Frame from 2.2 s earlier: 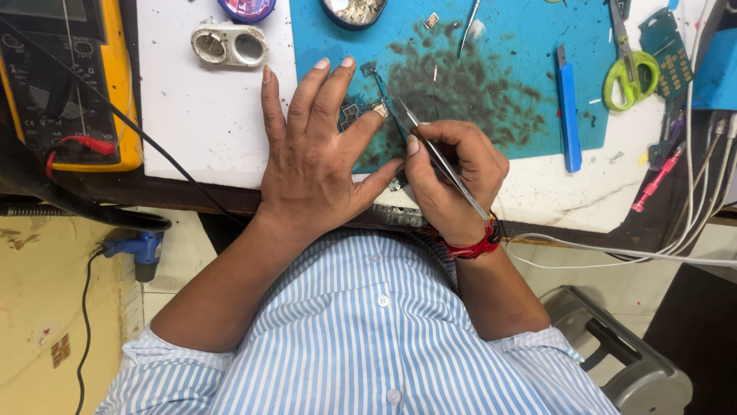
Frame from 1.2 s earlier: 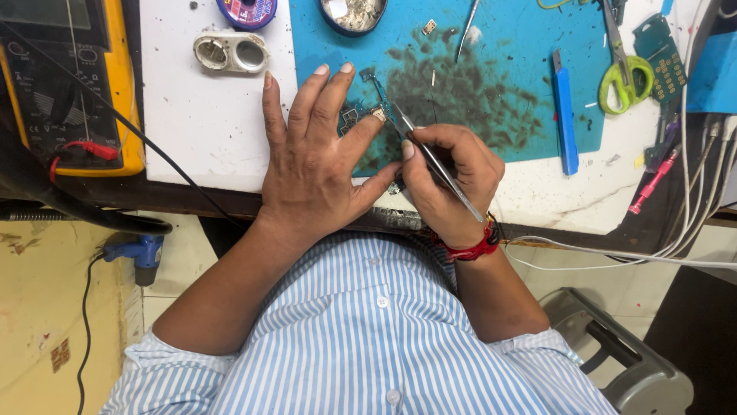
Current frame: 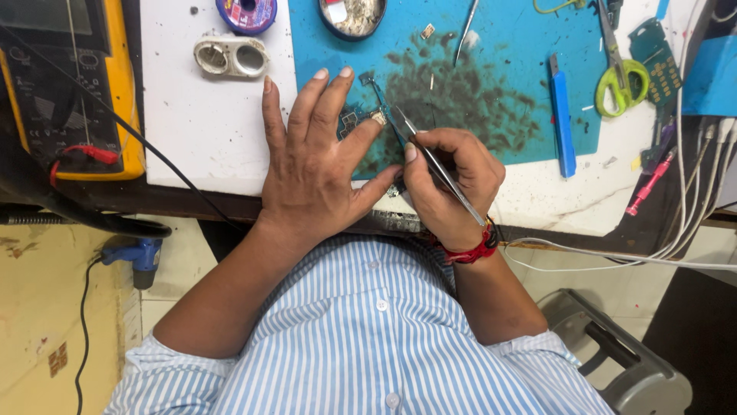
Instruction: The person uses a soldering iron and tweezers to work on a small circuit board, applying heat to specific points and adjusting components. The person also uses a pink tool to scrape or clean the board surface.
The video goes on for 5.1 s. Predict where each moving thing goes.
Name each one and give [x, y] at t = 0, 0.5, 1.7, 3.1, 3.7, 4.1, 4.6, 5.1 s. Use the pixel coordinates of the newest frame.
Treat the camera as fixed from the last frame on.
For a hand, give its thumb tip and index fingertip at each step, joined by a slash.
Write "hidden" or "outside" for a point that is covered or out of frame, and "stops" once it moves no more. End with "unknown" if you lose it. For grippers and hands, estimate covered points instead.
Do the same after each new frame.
metal tweezers: [441, 168] [445, 170] [452, 166] [541, 5] [544, 13] [544, 13] hidden hidden
pink utility knife: hidden hidden hidden hidden [479, 161] [453, 160] [442, 163] [439, 162]
left hand: [397, 173]/[373, 127] [395, 173]/[370, 127] [409, 191]/[368, 128] [410, 183]/[372, 126] [412, 185]/[372, 128] [390, 159]/[374, 132] [384, 155]/[372, 135] [380, 158]/[373, 134]
right hand: [415, 146]/[423, 137] [418, 147]/[427, 140] [421, 145]/[426, 131] outside [436, 142]/[449, 134] [424, 142]/[431, 118] [412, 145]/[418, 129] [410, 144]/[416, 130]

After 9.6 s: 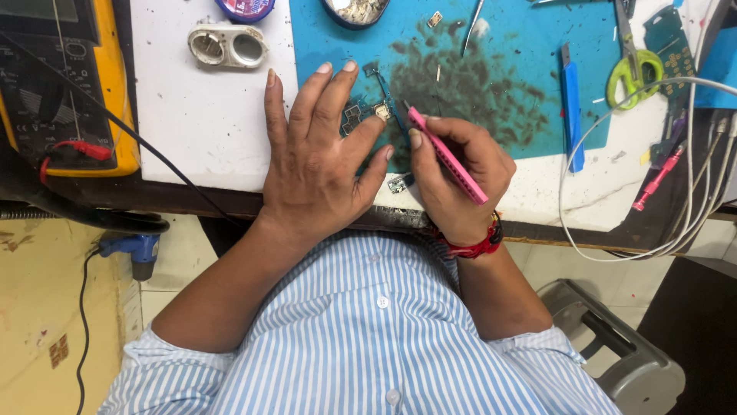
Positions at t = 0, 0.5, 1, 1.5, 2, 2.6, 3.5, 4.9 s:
pink utility knife: [447, 154] [431, 153] [457, 158] [462, 168] [451, 193] [444, 161] [435, 165] [433, 162]
left hand: [388, 151]/[373, 123] [387, 149]/[373, 123] [389, 148]/[373, 125] [388, 147]/[370, 127] [393, 173]/[390, 159] [406, 176]/[374, 122] [399, 169]/[375, 125] [399, 166]/[376, 124]
right hand: [416, 132]/[431, 120] [411, 145]/[417, 121] [436, 135]/[442, 125] [437, 148]/[447, 138] [418, 196]/[420, 179] [417, 141]/[427, 126] [407, 146]/[416, 138] [408, 145]/[416, 135]

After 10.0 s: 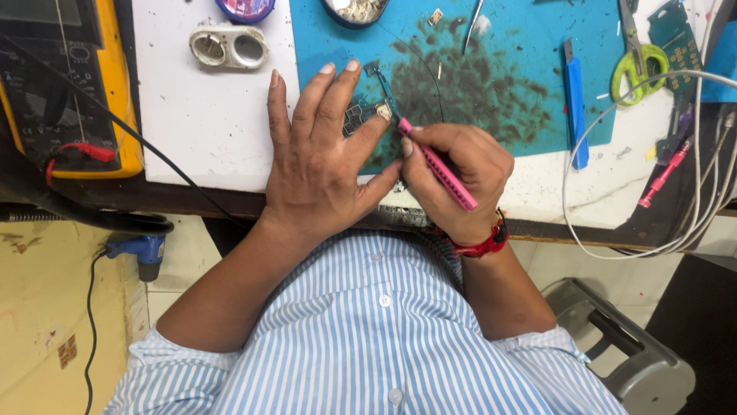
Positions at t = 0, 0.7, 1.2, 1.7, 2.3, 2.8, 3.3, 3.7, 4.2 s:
pink utility knife: [436, 163] outside stops
black corded soldering iron: hidden hidden hidden hidden [550, 161] [507, 226] [479, 178] [442, 188] [456, 192]
left hand: [402, 161]/[377, 119] [416, 251]/[403, 168] [168, 12]/outside [238, 68]/outside outside/[517, 401] [378, 147]/[370, 111] [379, 139]/[366, 114] [380, 140]/[369, 117] [379, 141]/[368, 120]
right hand: [411, 143]/[420, 136] [432, 194]/[460, 125] [524, 193]/[479, 128] [401, 210]/[417, 177] [545, 125]/[540, 117] [493, 214]/[495, 199] [454, 148]/[463, 130] [402, 161]/[417, 130] [420, 156]/[436, 147]

